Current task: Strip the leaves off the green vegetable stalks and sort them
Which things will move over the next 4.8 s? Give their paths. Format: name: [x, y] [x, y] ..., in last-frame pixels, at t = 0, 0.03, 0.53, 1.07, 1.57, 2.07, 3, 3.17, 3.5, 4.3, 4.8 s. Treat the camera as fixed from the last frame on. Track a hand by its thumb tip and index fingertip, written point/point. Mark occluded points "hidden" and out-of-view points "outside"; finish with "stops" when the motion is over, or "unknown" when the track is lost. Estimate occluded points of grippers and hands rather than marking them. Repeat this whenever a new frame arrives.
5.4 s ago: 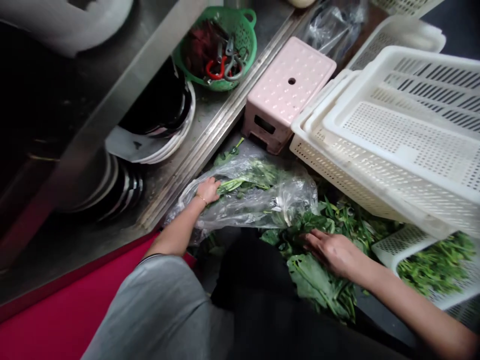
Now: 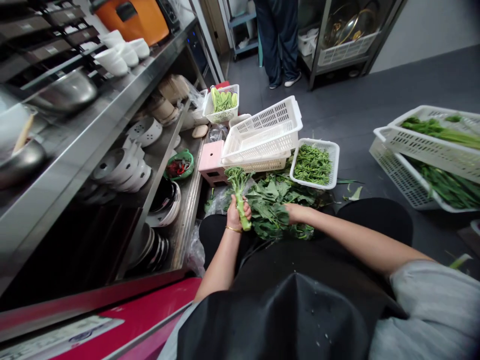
thick green broccolini stalk: [240, 198] [243, 201] [253, 202] [257, 204] [257, 209] [250, 199] [253, 205] [262, 205] [249, 204] [248, 203] [261, 208]
left hand: [231, 192]/[243, 199] [233, 193]/[245, 200] [247, 193]/[256, 201] [248, 194]/[255, 202] [254, 200]/[260, 205] [246, 191]/[257, 199] [246, 200]/[257, 210] [256, 199]/[270, 210] [247, 195]/[256, 203] [243, 192]/[251, 197] [267, 203]/[257, 205]
right hand: [271, 198]/[276, 202] [268, 198]/[272, 199] [263, 210]/[268, 214] [264, 217]/[263, 215] [254, 192]/[257, 191] [275, 233]/[271, 220] [281, 200]/[275, 194] [267, 185]/[270, 193] [273, 225]/[270, 221] [267, 204]/[268, 208] [259, 190]/[261, 186]

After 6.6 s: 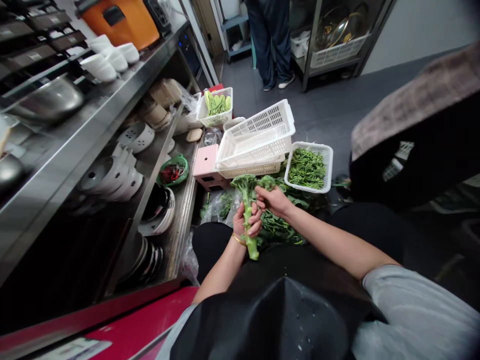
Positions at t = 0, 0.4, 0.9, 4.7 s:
left hand: [242, 201]/[250, 212] [251, 203]/[261, 217] [242, 198]/[253, 213] [208, 206]/[208, 206]
right hand: [256, 186]/[260, 193] [255, 194]/[264, 197] [284, 177]/[287, 171] [241, 198]/[244, 197]

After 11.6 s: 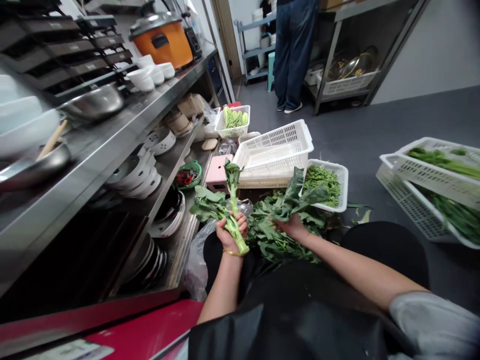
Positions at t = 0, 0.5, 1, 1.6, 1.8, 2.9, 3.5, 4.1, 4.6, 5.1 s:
pair of leafy broccolini stalks: [230, 211] [248, 220] [254, 221] [250, 226] [241, 224] [244, 231] [250, 227] [239, 231] [258, 226] [262, 225]
left hand: [229, 220]/[234, 216] [244, 228]/[250, 223] [247, 231]/[257, 228] [245, 232]/[254, 229] [237, 230]/[245, 227] [233, 234]/[242, 237] [248, 247]/[253, 241] [226, 237]/[237, 239] [249, 233]/[258, 233] [256, 230]/[266, 229]

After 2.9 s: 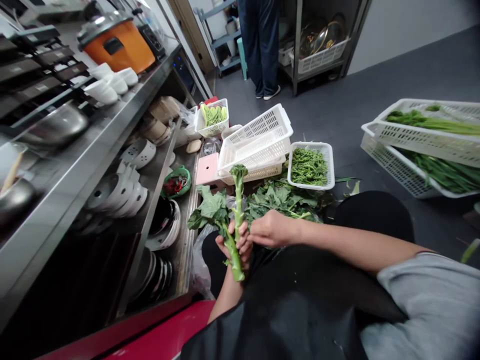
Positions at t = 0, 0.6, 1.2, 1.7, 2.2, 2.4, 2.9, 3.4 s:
pair of leafy broccolini stalks: [232, 228] [237, 222] [227, 228] [244, 219] [249, 218] [258, 212] [276, 182] [281, 188]
left hand: [220, 233]/[232, 233] [238, 243]/[243, 235] [215, 238]/[227, 237] [236, 229]/[246, 226] [244, 223]/[255, 220] [253, 216]/[264, 214] [273, 188]/[282, 188] [277, 194]/[280, 196]

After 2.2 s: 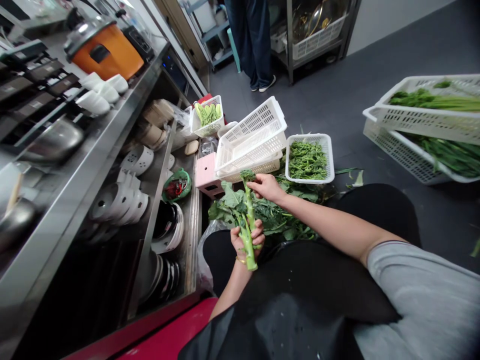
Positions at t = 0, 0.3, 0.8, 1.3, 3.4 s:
pair of leafy broccolini stalks: [245, 221] [254, 214] [270, 182] [276, 189] hidden
left hand: [240, 227]/[251, 222] [248, 219]/[260, 216] [267, 189]/[278, 188] [272, 194]/[276, 196] unknown
right hand: [247, 183]/[254, 188] [256, 185]/[259, 188] [301, 155]/[293, 167] [282, 190]/[280, 191] [333, 149]/[330, 150]

